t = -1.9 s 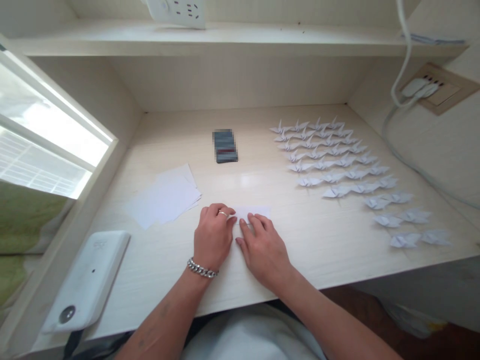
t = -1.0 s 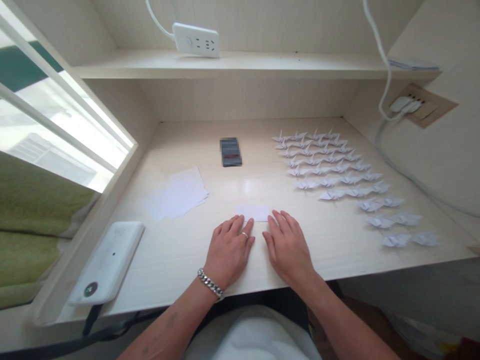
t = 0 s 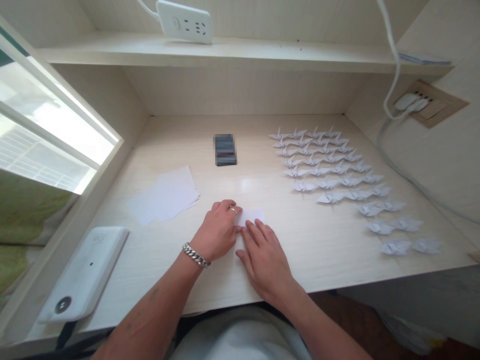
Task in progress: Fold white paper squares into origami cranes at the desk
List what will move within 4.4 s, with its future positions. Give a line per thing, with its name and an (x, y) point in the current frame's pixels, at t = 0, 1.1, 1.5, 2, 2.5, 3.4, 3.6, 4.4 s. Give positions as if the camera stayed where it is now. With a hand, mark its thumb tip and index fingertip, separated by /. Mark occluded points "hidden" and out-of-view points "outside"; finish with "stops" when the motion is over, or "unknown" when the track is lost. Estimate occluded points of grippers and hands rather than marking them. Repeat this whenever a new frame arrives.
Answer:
folded white paper square: (248, 221) (251, 220) (248, 219) (240, 212) (243, 206) (231, 211) (233, 221) (233, 198)
left hand: (238, 224)/(243, 213) (241, 224)/(242, 220) (245, 218)/(241, 212) (241, 195)/(239, 204) (234, 194)/(238, 203) (227, 196)/(222, 200) (229, 200)/(227, 204) (225, 188)/(222, 190)
right hand: (240, 251)/(241, 228) (261, 237)/(267, 215) (255, 213)/(256, 199) (243, 188)/(242, 195) (250, 185)/(250, 188) (234, 199)/(233, 203) (229, 205)/(229, 210) (243, 189)/(241, 193)

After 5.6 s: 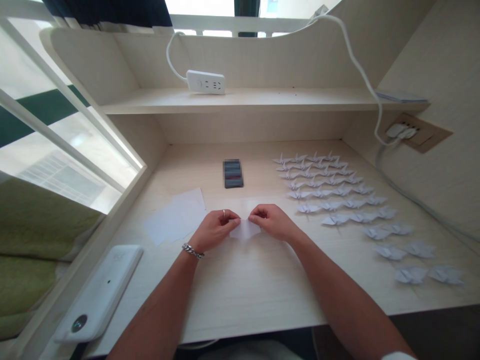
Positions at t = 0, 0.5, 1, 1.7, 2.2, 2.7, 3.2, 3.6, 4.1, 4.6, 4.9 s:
folded white paper square: (245, 229) (251, 225) (241, 221) (234, 231) (235, 231) (234, 231) (234, 231) (233, 231) (233, 231) (233, 230) (236, 228)
left hand: (240, 221)/(241, 225) (231, 225)/(232, 230) (239, 218)/(239, 219) (241, 220)/(241, 218) (241, 218)/(241, 217) (239, 219)/(240, 220) (239, 220)/(240, 221) (238, 219)/(239, 221) (238, 220)/(240, 223) (237, 220)/(240, 222) (240, 217)/(242, 213)
right hand: (251, 218)/(250, 222) (261, 208)/(260, 212) (254, 205)/(251, 210) (245, 220)/(246, 220) (247, 219)/(244, 215) (250, 219)/(244, 215) (249, 220)/(245, 215) (250, 219)/(245, 214) (251, 210)/(246, 214) (254, 219)/(247, 215) (247, 213)/(246, 212)

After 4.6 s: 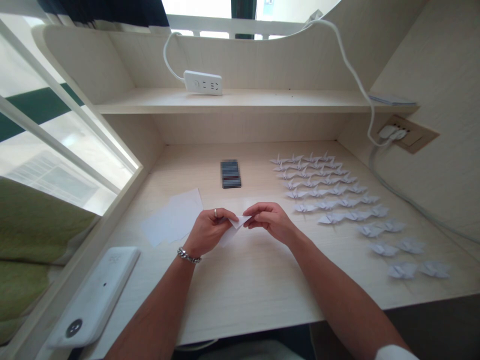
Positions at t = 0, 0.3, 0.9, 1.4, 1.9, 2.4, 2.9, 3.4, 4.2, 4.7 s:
folded white paper square: (232, 230) (234, 227) (236, 227) (234, 229) (247, 214) (240, 216) (238, 217) (233, 223) (230, 232) (229, 234)
left hand: (235, 220)/(238, 222) (239, 217)/(240, 213) (239, 219)/(240, 212) (240, 218)/(240, 216) (238, 218)/(238, 221) (229, 214)/(228, 216) (235, 220)/(232, 215) (234, 218)/(232, 217) (237, 220)/(239, 218) (236, 220)/(237, 221)
right hand: (252, 218)/(245, 215) (246, 213)/(244, 212) (246, 211)/(245, 210) (245, 216)/(242, 213) (247, 211)/(246, 212) (243, 211)/(244, 216) (244, 213)/(244, 217) (244, 221)/(241, 214) (243, 222)/(240, 216) (247, 220)/(241, 215)

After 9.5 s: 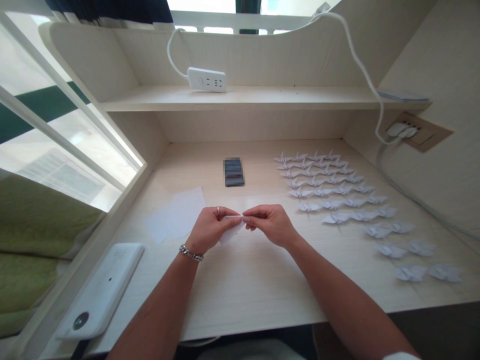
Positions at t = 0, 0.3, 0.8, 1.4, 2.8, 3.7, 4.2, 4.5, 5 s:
left hand: (242, 219)/(240, 220) (241, 219)/(239, 220) (242, 220)/(240, 220) (242, 223)/(242, 220) (235, 212)/(236, 221) (241, 222)/(240, 226) (240, 220)/(239, 225) stops
right hand: (243, 220)/(242, 217) (246, 214)/(242, 214) (244, 217)/(242, 218) (243, 220)/(242, 219) (243, 218)/(244, 218) (244, 220)/(244, 222) (252, 206)/(250, 210) (244, 217)/(248, 229) (244, 220)/(247, 227)

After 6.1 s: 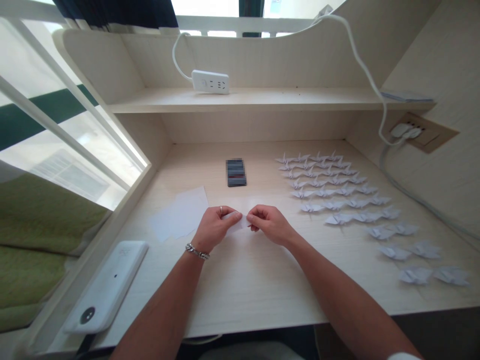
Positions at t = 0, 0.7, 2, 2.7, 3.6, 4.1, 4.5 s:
folded white paper square: (238, 225) (236, 222) (234, 218) (236, 218) (235, 227) (231, 216) (235, 219)
left hand: (242, 214)/(241, 221) (239, 210)/(237, 214) (236, 207)/(233, 211) (236, 207)/(234, 212) (239, 208)/(240, 219) (233, 207)/(231, 211) (238, 209)/(236, 214)
right hand: (247, 217)/(248, 222) (247, 216)/(248, 222) (246, 216)/(248, 220) (251, 206)/(249, 215) (245, 216)/(249, 222) (252, 210)/(256, 218) (247, 213)/(251, 222)

